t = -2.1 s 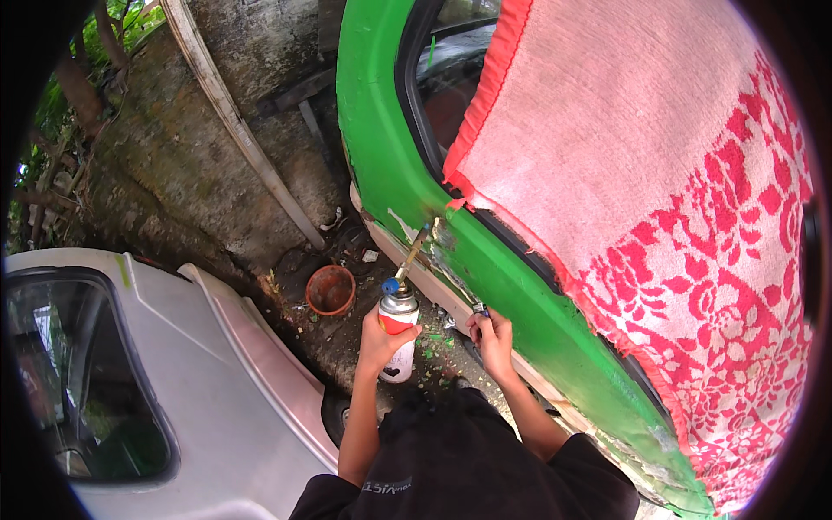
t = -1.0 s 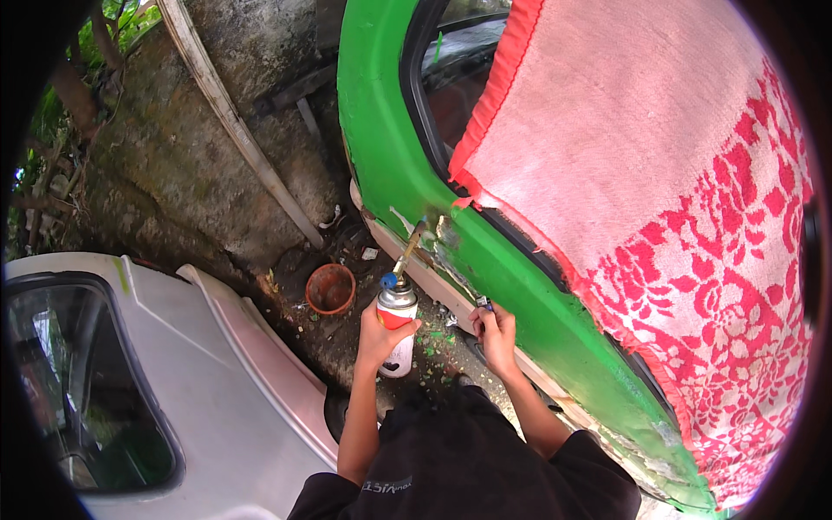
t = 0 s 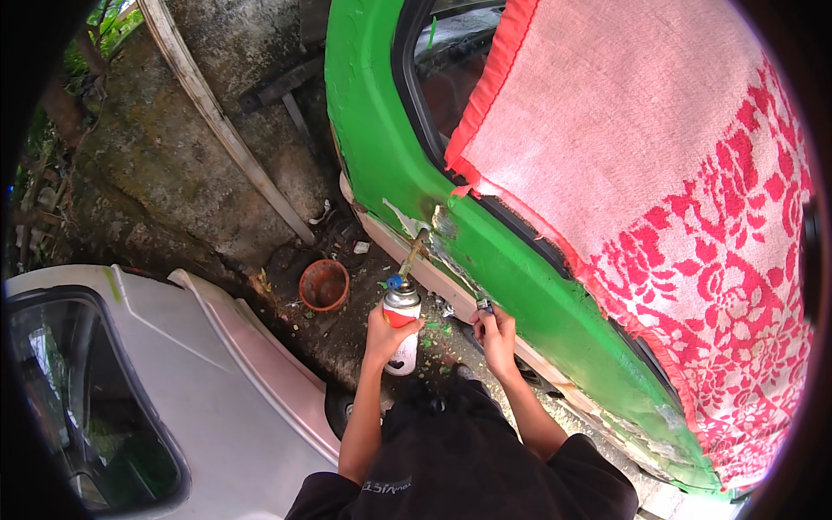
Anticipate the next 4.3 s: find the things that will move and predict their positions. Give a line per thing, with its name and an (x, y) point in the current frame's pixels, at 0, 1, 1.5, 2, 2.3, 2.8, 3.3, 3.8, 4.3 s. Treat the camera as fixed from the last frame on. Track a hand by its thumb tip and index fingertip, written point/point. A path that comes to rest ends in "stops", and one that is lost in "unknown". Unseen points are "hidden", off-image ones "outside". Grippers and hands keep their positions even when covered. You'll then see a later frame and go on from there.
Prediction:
small dark lighter: (484, 305) (490, 306) (491, 306) (489, 306) (491, 308) (492, 308) (510, 280) (515, 275) (507, 290)
right hand: (483, 312)/(473, 321) (489, 313)/(478, 323) (490, 311)/(480, 318) (488, 312)/(477, 322) (488, 314)/(479, 323) (493, 313)/(481, 322) (514, 286)/(503, 293) (515, 283)/(511, 284) (509, 298)/(504, 299)

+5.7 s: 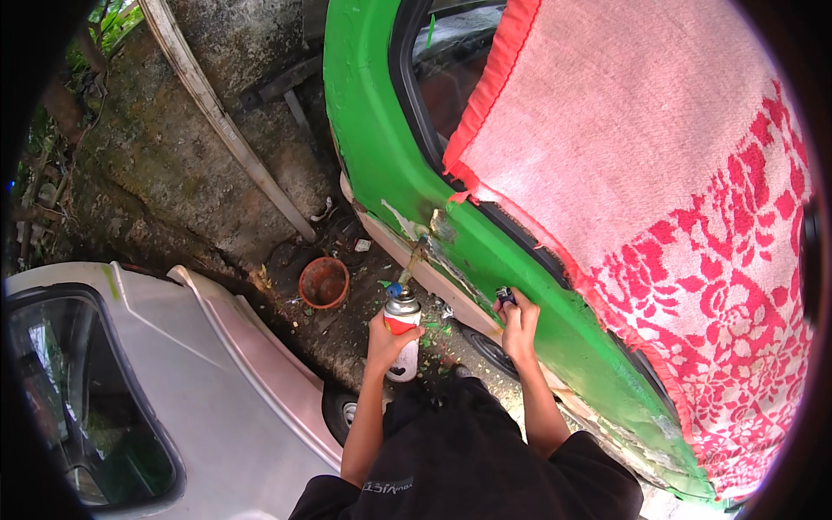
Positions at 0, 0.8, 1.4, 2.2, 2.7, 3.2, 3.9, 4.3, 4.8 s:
small dark lighter: (504, 296) (505, 305) (507, 307) (493, 320) (489, 325) stops
right hand: (509, 301)/(500, 306) (509, 312)/(499, 315) (511, 315)/(501, 319) (495, 326)/(487, 330) (491, 332)/(484, 335) stops

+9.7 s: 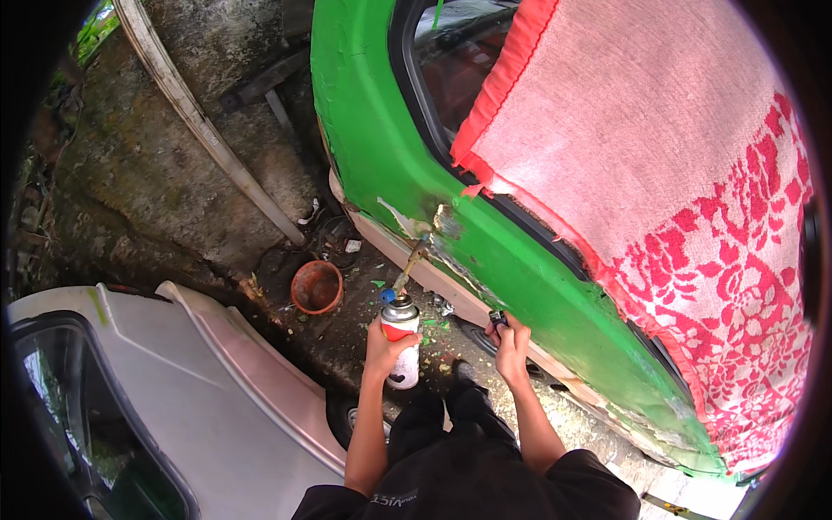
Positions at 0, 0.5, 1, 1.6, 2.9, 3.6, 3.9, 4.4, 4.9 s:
gas canister blowtorch: (399, 326) (399, 327) (399, 324) (396, 325) (387, 316) stops
left hand: (418, 337)/(408, 320) (419, 337)/(409, 320) (418, 335)/(407, 318) (415, 334)/(405, 322) (405, 322)/(395, 311) stops

